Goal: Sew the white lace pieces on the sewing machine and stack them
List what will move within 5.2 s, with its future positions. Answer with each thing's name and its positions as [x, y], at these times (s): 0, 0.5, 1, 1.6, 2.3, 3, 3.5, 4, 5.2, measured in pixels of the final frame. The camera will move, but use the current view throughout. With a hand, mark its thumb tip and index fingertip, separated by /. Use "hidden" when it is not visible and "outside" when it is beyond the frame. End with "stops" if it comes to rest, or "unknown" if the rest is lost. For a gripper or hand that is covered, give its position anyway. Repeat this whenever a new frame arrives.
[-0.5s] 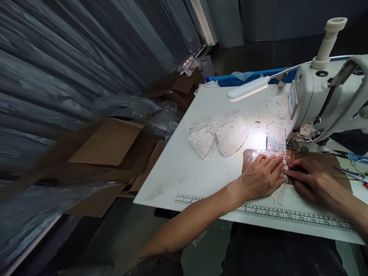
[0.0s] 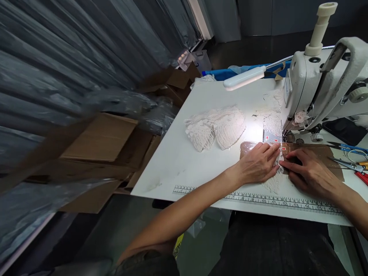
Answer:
white lace piece: [273, 172] [274, 158] [275, 158] [275, 156] [275, 156] [277, 148] [277, 147] stops
left hand: [280, 167]/[279, 150] [278, 150]/[279, 141] [278, 150]/[280, 141] [278, 151]/[282, 141] [279, 148]/[279, 145] [278, 138]/[279, 130] [274, 142]/[277, 140] [275, 155]/[273, 159] [278, 159]/[280, 159]
right hand: [289, 169]/[279, 164] [289, 156]/[279, 151] [291, 157]/[279, 151] [290, 156]/[280, 150] [288, 155]/[279, 148] [291, 153]/[284, 142] [314, 162]/[303, 151] [281, 164]/[281, 160] [293, 162]/[282, 158]

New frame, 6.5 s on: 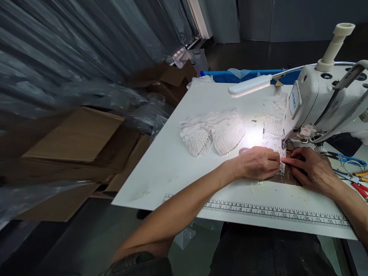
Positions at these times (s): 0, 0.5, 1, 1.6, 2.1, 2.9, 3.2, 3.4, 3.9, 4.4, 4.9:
white lace piece: [274, 150] [275, 145] [276, 143] [276, 145] [274, 145] [277, 145] [277, 144] [277, 145] [275, 144] [273, 138] [273, 135]
left hand: [279, 166]/[273, 170] [280, 160]/[276, 163] [280, 154]/[279, 156] [282, 160]/[280, 161] [283, 161]/[279, 162] [282, 161]/[279, 165] [282, 160]/[279, 165] [281, 160]/[278, 165] [282, 168]/[278, 166] [281, 167]/[277, 158] [281, 167]/[276, 155]
right hand: [291, 164]/[282, 159] [290, 160]/[282, 153] [295, 163]/[284, 159] [293, 168]/[281, 167] [292, 162]/[281, 152] [298, 158]/[288, 149] [299, 158]/[288, 150] [298, 158]/[288, 150] [292, 165]/[280, 158] [291, 159]/[280, 150] [291, 161]/[281, 153]

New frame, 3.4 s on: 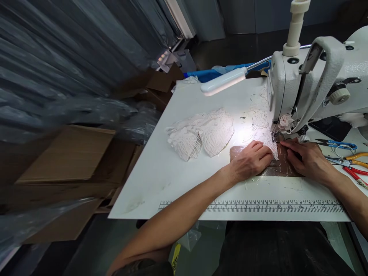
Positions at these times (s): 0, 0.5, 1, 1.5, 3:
white lace piece: [266, 139] [264, 138] [262, 133] [261, 129] [258, 120]
left hand: [271, 154]/[269, 159] [272, 161]/[269, 160] [271, 160]/[268, 152] [271, 161]/[267, 149] [270, 119]/[273, 115]
right hand: [287, 150]/[278, 143] [283, 157]/[270, 151] [282, 151]/[271, 144] [282, 154]/[272, 146] [284, 152]/[279, 138]

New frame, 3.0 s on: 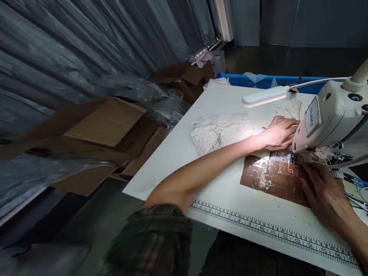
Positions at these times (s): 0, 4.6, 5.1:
white lace piece: [280, 136] [272, 150] [272, 149]
left hand: [293, 138]/[296, 134] [266, 141]/[272, 136] [274, 138]/[269, 139]

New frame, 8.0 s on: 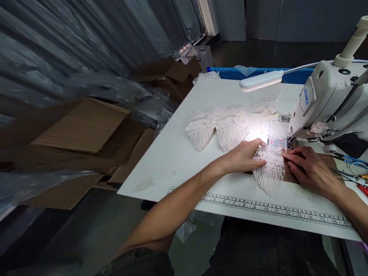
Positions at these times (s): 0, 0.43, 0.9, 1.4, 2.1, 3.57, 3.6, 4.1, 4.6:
white lace piece: [270, 169] [273, 165] [270, 166] [270, 166] [269, 166] [269, 168] [270, 168] [274, 171] [273, 177]
left hand: [264, 162]/[266, 151] [273, 159]/[270, 143] [270, 158]/[269, 145] [270, 159]/[267, 144] [268, 156]/[265, 142] [268, 152]/[265, 141] [269, 151]/[266, 141] [281, 155]/[275, 157] [284, 166]/[283, 142]
right hand: [290, 162]/[281, 154] [293, 158]/[285, 151] [293, 158]/[281, 148] [294, 165]/[281, 157] [293, 171]/[280, 165] [294, 170]/[281, 164] [294, 168]/[282, 162] [295, 160]/[286, 156] [285, 160]/[280, 147]

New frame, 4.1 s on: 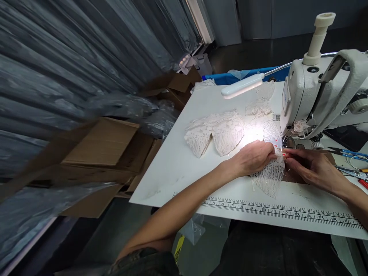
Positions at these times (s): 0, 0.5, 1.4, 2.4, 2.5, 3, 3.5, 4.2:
left hand: [275, 155]/[269, 157] [278, 166]/[276, 141] [274, 159]/[276, 140] [278, 154]/[277, 138] [279, 153]/[277, 138] [276, 156]/[276, 160] [279, 170]/[281, 155] [270, 165]/[282, 155]
right hand: [287, 160]/[280, 155] [277, 160]/[273, 147] [277, 156]/[277, 143] [290, 160]/[281, 155] [292, 170]/[280, 166] [290, 177]/[274, 170] [298, 171]/[288, 171] [297, 171]/[285, 170]

